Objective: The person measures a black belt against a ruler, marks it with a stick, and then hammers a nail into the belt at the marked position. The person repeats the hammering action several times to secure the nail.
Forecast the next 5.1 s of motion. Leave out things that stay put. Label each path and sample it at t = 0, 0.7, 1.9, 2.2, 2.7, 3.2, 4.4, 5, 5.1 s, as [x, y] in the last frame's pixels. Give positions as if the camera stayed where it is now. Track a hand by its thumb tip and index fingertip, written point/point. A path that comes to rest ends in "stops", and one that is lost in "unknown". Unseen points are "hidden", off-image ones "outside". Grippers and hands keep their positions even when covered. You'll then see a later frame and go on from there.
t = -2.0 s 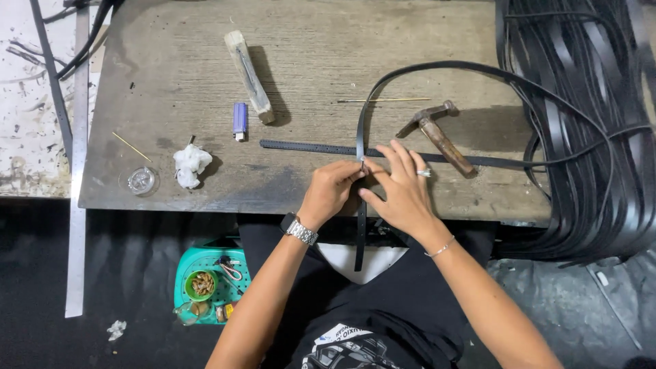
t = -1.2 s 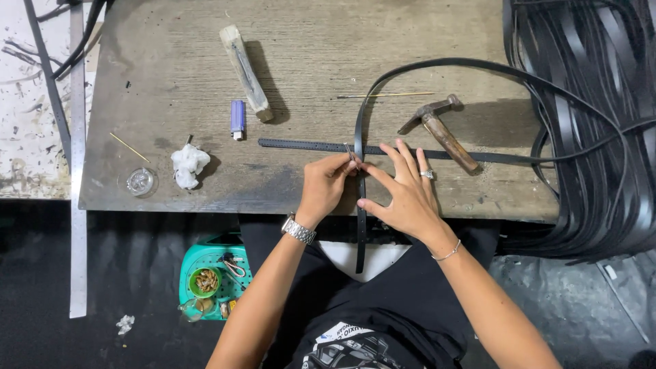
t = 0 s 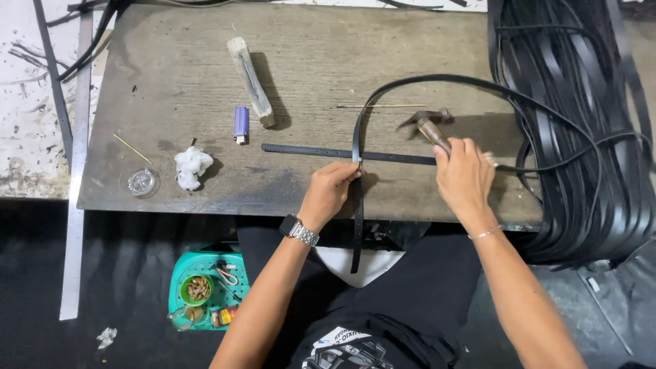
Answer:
wooden-handled hammer: [435, 135] [402, 167] [429, 136] [429, 136] [429, 136] [430, 138] [431, 143] [430, 137] [430, 137]
nail-like metal hole punch: [359, 165] [360, 167] [342, 158] [348, 159] [352, 162] [361, 167] [360, 168] [337, 157] [344, 159]
left hand: [350, 172]/[362, 165] [353, 175]/[363, 170] [347, 163]/[351, 160] [352, 167]/[357, 164] [352, 171]/[360, 166] [357, 174]/[364, 169] [350, 177]/[362, 168] [340, 160]/[348, 158] [346, 163]/[351, 160]
right hand: [438, 147]/[447, 147] [404, 185]/[411, 191] [351, 205]/[360, 169] [351, 205]/[360, 170] [352, 206]/[361, 170] [431, 157]/[445, 144] [428, 160]/[442, 154] [354, 198]/[362, 169] [354, 201]/[361, 171]

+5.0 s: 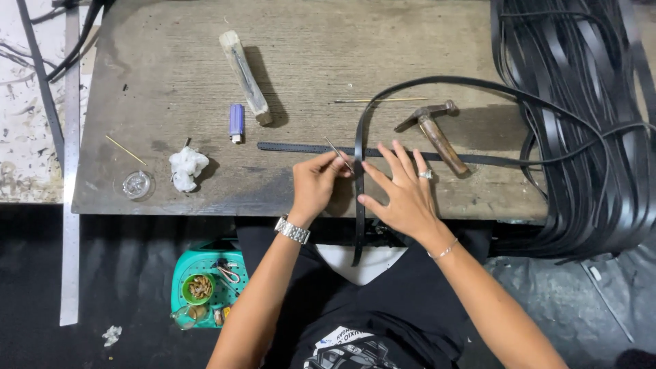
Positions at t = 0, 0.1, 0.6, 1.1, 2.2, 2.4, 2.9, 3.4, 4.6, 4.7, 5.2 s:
wooden-handled hammer: [434, 133] [434, 133] [434, 133] [434, 133] [421, 165] [403, 167] [435, 135] [435, 135] [435, 135] [437, 135] [427, 152]
nail-like metal hole punch: [339, 155] [346, 157] [353, 159] [358, 167] [363, 168] [363, 170] [363, 167] [350, 157] [362, 167] stops
left hand: [343, 158]/[350, 156] [348, 161]/[354, 158] [356, 166]/[362, 163] [355, 170]/[363, 167] [351, 176]/[366, 168] [352, 175]/[366, 169] [354, 174]/[366, 167] [352, 164]/[357, 160] [358, 173]/[364, 167] stops
right hand: [357, 197]/[365, 167] [357, 200]/[364, 169] [357, 201]/[365, 169] [393, 170]/[400, 149] [411, 187]/[417, 170] [410, 183]/[415, 171] [390, 170]/[397, 141] [355, 201]/[363, 168] [409, 165]/[430, 142] [432, 156]/[450, 139] [426, 169]/[433, 153]

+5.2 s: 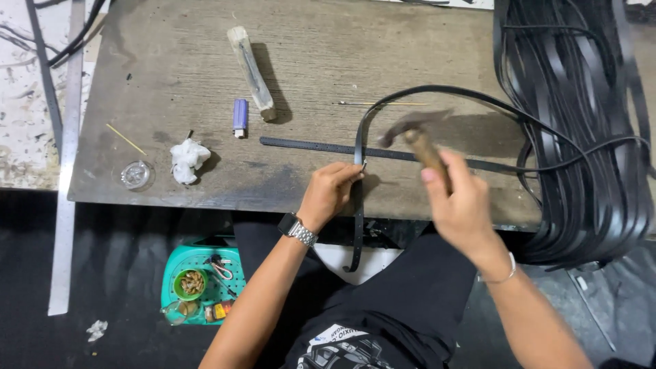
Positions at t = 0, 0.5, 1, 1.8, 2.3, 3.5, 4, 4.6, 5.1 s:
wooden-handled hammer: [427, 153] [401, 172] [432, 140] stops
long curved black belt: [435, 88] [435, 88] [435, 88] [434, 88] [429, 88] [426, 93] [420, 96] [419, 88] [419, 88]
nail-like metal hole punch: [363, 167] [361, 171] [345, 162] [317, 147] [315, 146] [312, 145] [303, 148] stops
long thin stick with dark tip: [384, 104] [384, 104] [384, 104] [384, 104] [384, 104] [384, 104] [384, 104] [384, 104] [376, 116]
left hand: [353, 174]/[365, 168] [352, 173]/[364, 166] [349, 173]/[362, 165] [321, 150]/[330, 153] [318, 150]/[327, 152] [314, 149]/[323, 150] [307, 149]/[315, 150] stops
right hand: [425, 170]/[432, 155] [410, 185]/[409, 168] [418, 157]/[425, 138] [364, 186]/[361, 167] [353, 197]/[346, 173] [348, 195]/[353, 195] [357, 177]/[358, 168] [386, 123]/[386, 117] [376, 120]/[381, 115]

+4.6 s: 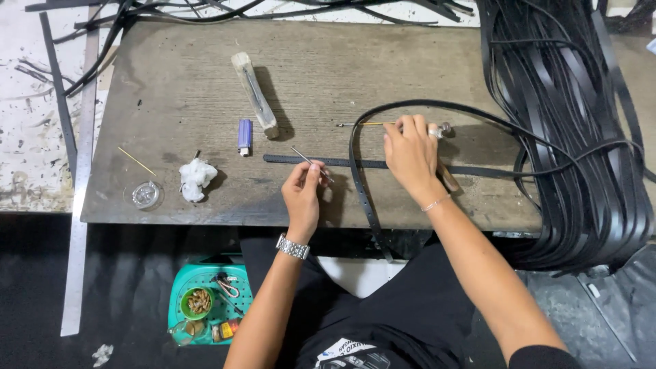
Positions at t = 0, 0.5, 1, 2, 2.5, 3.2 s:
nail-like metal hole punch: [311, 163] [309, 160] [309, 160] [298, 162] stops
long thin stick with dark tip: [381, 124] [376, 130] [373, 150] [376, 180] [377, 175] [377, 174]
left hand: [314, 165]/[322, 165] [314, 163]/[322, 163] [315, 163]/[323, 163] [301, 162]/[311, 161] stops
right hand: [387, 136]/[387, 131] [377, 133]/[382, 129] [373, 151]/[376, 149] [379, 181]/[366, 175] [380, 180]/[367, 178] [383, 184]/[369, 179]

